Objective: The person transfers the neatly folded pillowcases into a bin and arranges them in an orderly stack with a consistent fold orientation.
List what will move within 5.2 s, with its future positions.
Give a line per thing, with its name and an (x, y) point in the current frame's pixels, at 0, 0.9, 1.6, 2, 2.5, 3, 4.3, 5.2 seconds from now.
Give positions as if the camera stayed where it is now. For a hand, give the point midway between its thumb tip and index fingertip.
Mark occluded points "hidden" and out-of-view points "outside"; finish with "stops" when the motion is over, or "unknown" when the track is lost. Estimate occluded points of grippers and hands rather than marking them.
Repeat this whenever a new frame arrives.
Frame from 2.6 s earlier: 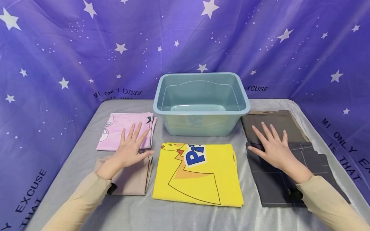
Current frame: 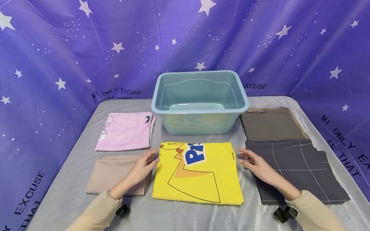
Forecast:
yellow cartoon pillowcase: (198, 172) (198, 172) (197, 172) (197, 172) (197, 171) (197, 171) (200, 166) (201, 160)
left hand: (161, 155) (162, 156) (165, 157) (166, 158) (165, 158) (165, 157) (164, 154) (162, 147)
right hand: (242, 156) (239, 156) (233, 156) (231, 158) (232, 158) (233, 157) (236, 150) (240, 143)

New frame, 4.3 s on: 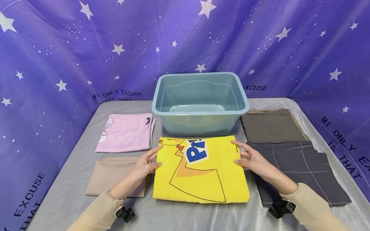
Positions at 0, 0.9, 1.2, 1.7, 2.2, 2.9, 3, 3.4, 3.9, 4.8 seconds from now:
yellow cartoon pillowcase: (200, 168) (201, 162) (202, 160) (202, 158) (203, 155) (204, 150) (204, 149) (205, 143) (204, 136) (203, 125)
left hand: (164, 155) (162, 148) (162, 146) (160, 144) (159, 142) (157, 137) (157, 136) (157, 130) (158, 122) (161, 112)
right hand: (236, 152) (240, 145) (242, 143) (244, 141) (248, 137) (251, 132) (251, 131) (252, 125) (251, 117) (247, 106)

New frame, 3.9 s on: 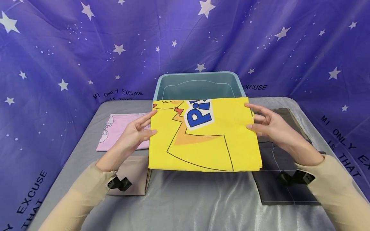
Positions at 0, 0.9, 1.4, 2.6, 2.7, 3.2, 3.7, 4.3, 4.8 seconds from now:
yellow cartoon pillowcase: (204, 134) (203, 123) (202, 117) (202, 104) (202, 104) (202, 99) (202, 94) (201, 90) (201, 88)
left hand: (158, 121) (161, 110) (163, 104) (166, 91) (166, 90) (166, 86) (166, 81) (166, 77) (166, 75)
right hand: (250, 115) (246, 104) (245, 98) (242, 86) (242, 85) (240, 80) (238, 76) (235, 70) (235, 69)

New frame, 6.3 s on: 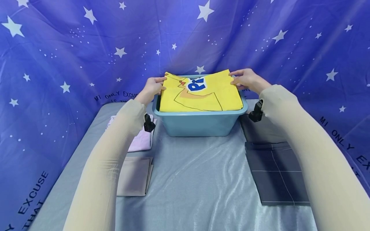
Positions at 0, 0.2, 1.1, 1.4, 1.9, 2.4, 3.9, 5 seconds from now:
yellow cartoon pillowcase: (200, 93) (200, 94) (195, 106) stops
left hand: (167, 82) (167, 82) (165, 84) (167, 85) (171, 87) (174, 89) (199, 111) (221, 130)
right hand: (234, 77) (233, 78) (234, 80) (234, 79) (235, 83) (237, 87) (259, 107) (283, 125)

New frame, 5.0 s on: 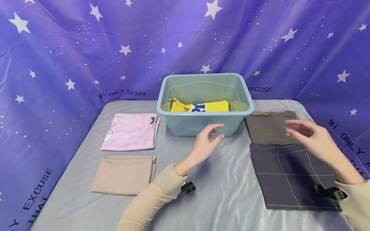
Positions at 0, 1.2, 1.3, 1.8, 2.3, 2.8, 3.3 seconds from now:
left hand: (226, 131) (241, 149) (242, 150) (249, 156) (253, 160) (257, 163) (259, 165)
right hand: (291, 128) (324, 148) (325, 148) (337, 154) (340, 156) (341, 160) (337, 164)

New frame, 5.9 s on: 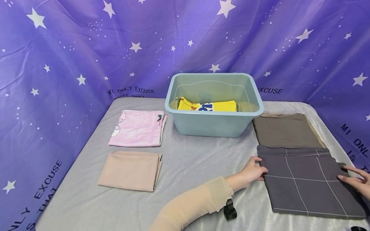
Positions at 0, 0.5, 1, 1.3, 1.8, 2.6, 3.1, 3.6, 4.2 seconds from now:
dark gray checked pillowcase: (308, 180) (308, 179) (308, 179) (308, 179) (309, 179) (310, 179) (307, 177) (304, 175) (304, 172)
left hand: (269, 166) (269, 166) (270, 167) (270, 167) (274, 167) (278, 170) (276, 167) (272, 164) (270, 161)

